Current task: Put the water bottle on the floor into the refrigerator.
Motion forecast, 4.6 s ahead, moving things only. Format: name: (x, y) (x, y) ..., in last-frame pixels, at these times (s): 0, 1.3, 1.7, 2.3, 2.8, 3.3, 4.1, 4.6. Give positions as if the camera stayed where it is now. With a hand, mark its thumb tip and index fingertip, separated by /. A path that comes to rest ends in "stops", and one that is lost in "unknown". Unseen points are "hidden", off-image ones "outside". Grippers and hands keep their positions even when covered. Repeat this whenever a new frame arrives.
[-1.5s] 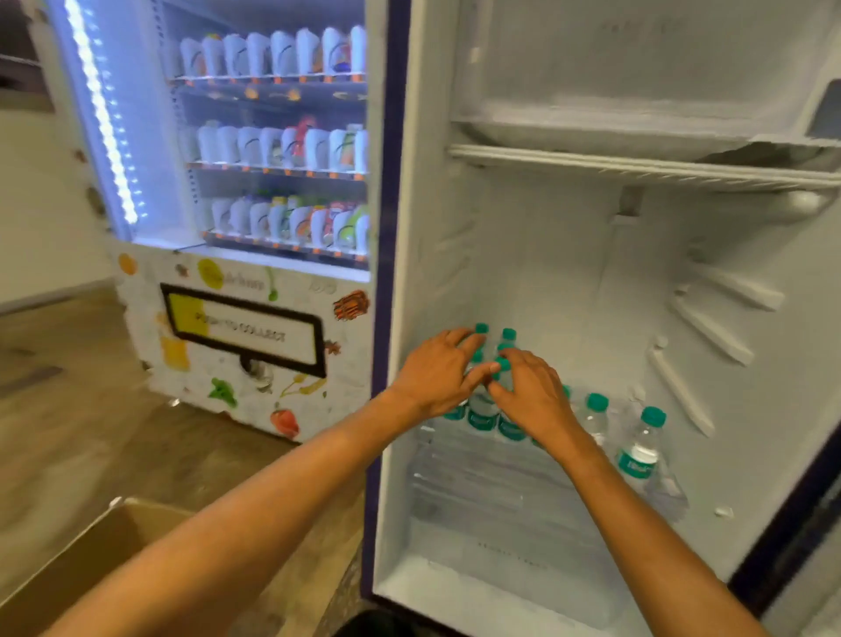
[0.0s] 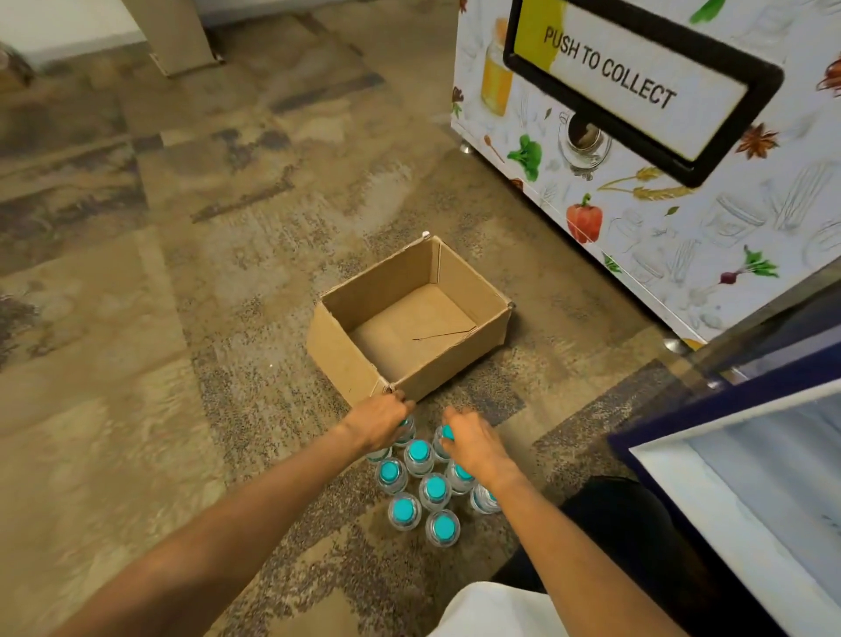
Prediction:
small water bottle with teal cap: (403, 429) outside hidden outside outside outside outside outside
small water bottle with teal cap: (445, 441) outside hidden hidden outside outside outside outside
left hand: (409, 427)/(408, 409) outside unknown

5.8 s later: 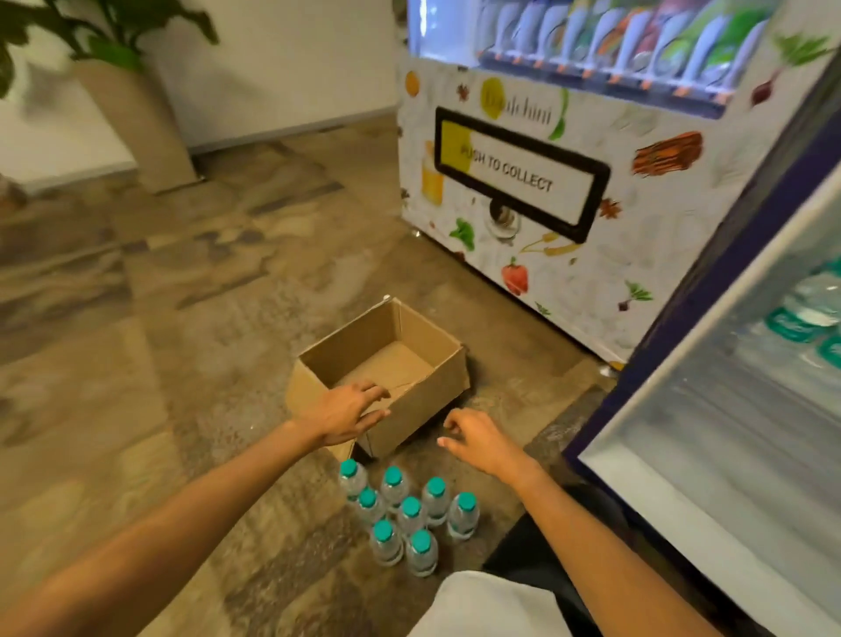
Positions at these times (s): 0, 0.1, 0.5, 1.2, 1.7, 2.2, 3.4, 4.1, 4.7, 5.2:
small water bottle with teal cap: (352, 479) (352, 479) (352, 479) (365, 443) (547, 337) outside outside outside stops
small water bottle with teal cap: (394, 486) (394, 486) (394, 486) (421, 438) (623, 339) outside outside outside outside outside
left hand: (391, 413)/(387, 400) (381, 435)/(376, 423) (345, 477)/(351, 454) (375, 426)/(371, 415) (564, 308)/(563, 291) outside outside outside outside (717, 334)/(699, 287)
right hand: (438, 446)/(446, 435) (429, 462)/(437, 449) (400, 477)/(398, 456) (429, 428)/(426, 412) (622, 307)/(640, 302) outside outside outside outside (674, 380)/(702, 397)

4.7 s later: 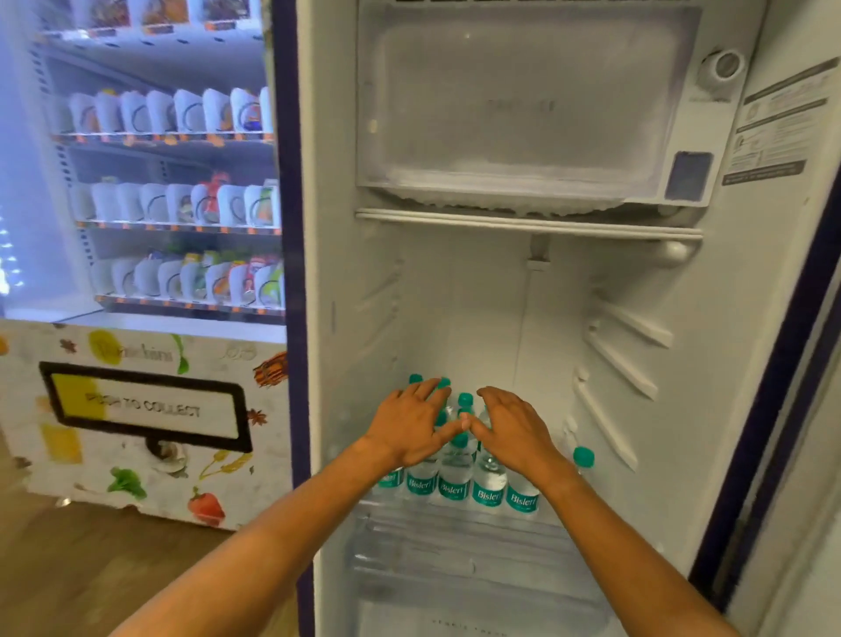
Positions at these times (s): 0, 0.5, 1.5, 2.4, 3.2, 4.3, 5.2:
small water bottle with teal cap: outside outside outside outside (447, 348) (468, 385) (470, 390)
small water bottle with teal cap: outside outside outside (247, 588) (520, 350) (495, 397) (494, 392)
left hand: (466, 419)/(448, 383) (273, 565)/(263, 516) outside (152, 594)/(170, 560) (452, 308)/(455, 297) (471, 382)/(470, 375) (482, 370)/(467, 349)
right hand: (466, 411)/(480, 386) (296, 602)/(320, 606) outside (240, 553)/(259, 531) (520, 318)/(523, 313) (492, 395)/(490, 384) (485, 374)/(498, 355)

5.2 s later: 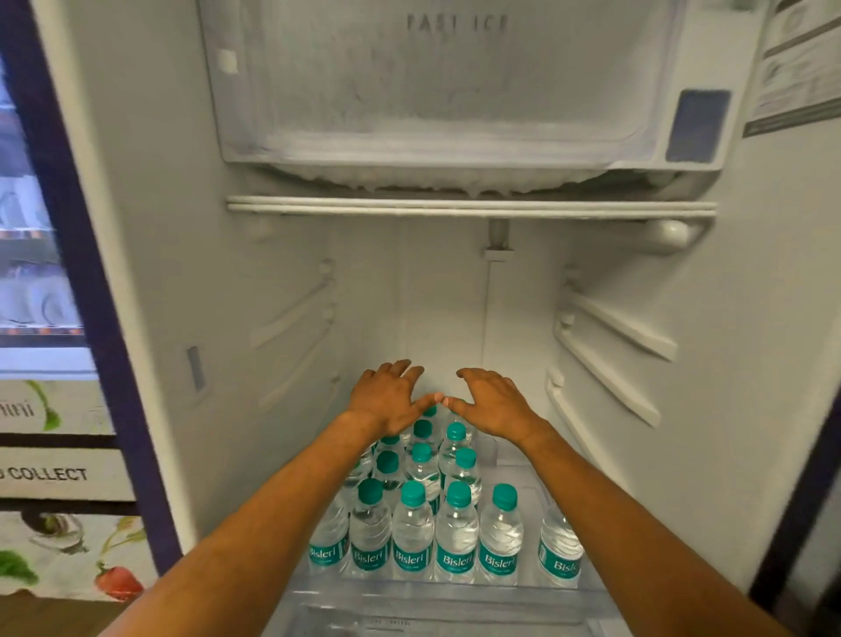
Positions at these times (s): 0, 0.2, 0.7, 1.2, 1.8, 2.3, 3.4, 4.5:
small water bottle with teal cap: outside outside outside outside outside outside (359, 495) (507, 470)
small water bottle with teal cap: outside outside outside outside outside outside (493, 450) (545, 481)
left hand: (439, 393)/(420, 365) (428, 415)/(409, 378) outside/(264, 563) outside outside outside (396, 407)/(371, 391) (526, 456)/(493, 440)
right hand: (443, 397)/(459, 369) (439, 415)/(457, 380) outside/(314, 605) outside outside outside (500, 399)/(483, 370) (556, 460)/(542, 441)

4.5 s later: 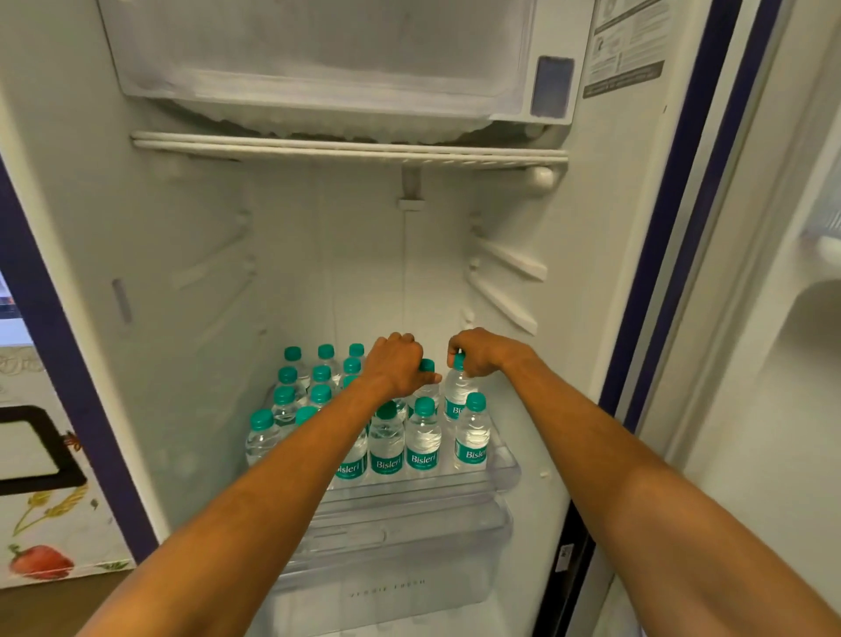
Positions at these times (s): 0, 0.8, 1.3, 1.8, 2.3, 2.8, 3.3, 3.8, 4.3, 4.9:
small water bottle with teal cap: outside outside outside outside outside outside outside (245, 416) (401, 314) (423, 360)
small water bottle with teal cap: outside outside outside outside outside outside outside (349, 384) (439, 306) (457, 352)
left hand: (440, 373)/(414, 365) (449, 377)/(420, 379) (407, 392)/(382, 352) outside outside outside outside (256, 347)/(241, 334) (412, 281)/(394, 274) (431, 338)/(419, 328)
right hand: (464, 374)/(453, 362) (457, 385)/(451, 375) (407, 387)/(423, 353) outside outside outside outside (322, 323)/(371, 327) (422, 270)/(448, 272) (442, 330)/(462, 327)

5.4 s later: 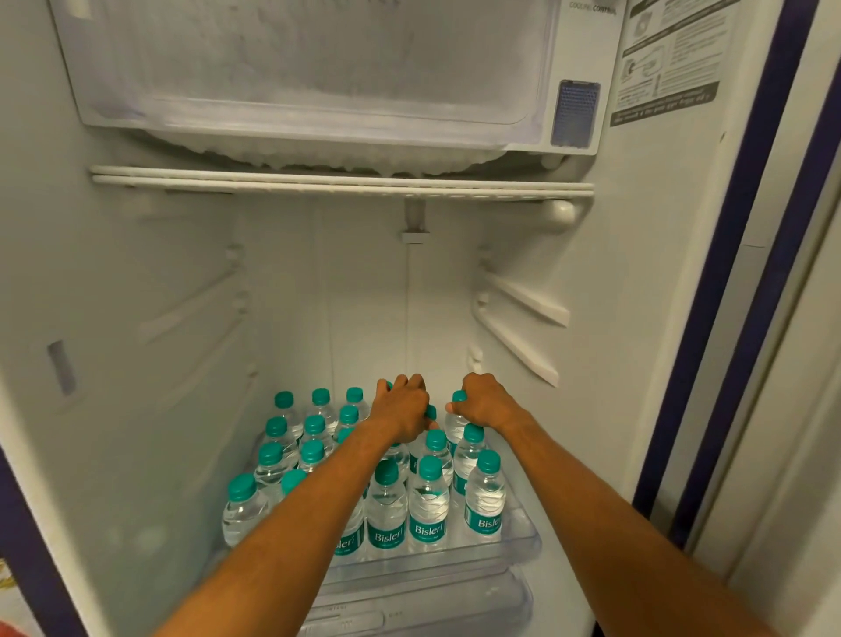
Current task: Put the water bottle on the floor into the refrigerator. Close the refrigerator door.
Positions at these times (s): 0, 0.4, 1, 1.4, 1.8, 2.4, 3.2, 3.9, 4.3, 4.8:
small water bottle with teal cap: (457, 418) (457, 424) (426, 427) hidden hidden hidden hidden hidden hidden hidden
purple refrigerator door with white lining: (795, 460) (795, 460) (795, 460) (795, 460) (795, 460) (795, 460) (795, 460) outside outside outside
left hand: (433, 417)/(423, 404) (436, 419)/(424, 409) (398, 404)/(376, 372) (358, 457)/(331, 404) (337, 430)/(318, 388) (266, 213)/(253, 205) unknown
right hand: (446, 404)/(464, 399) (444, 416)/(462, 412) (427, 413)/(440, 377) (399, 471)/(422, 419) (377, 418)/(404, 382) (343, 222)/(409, 250) unknown

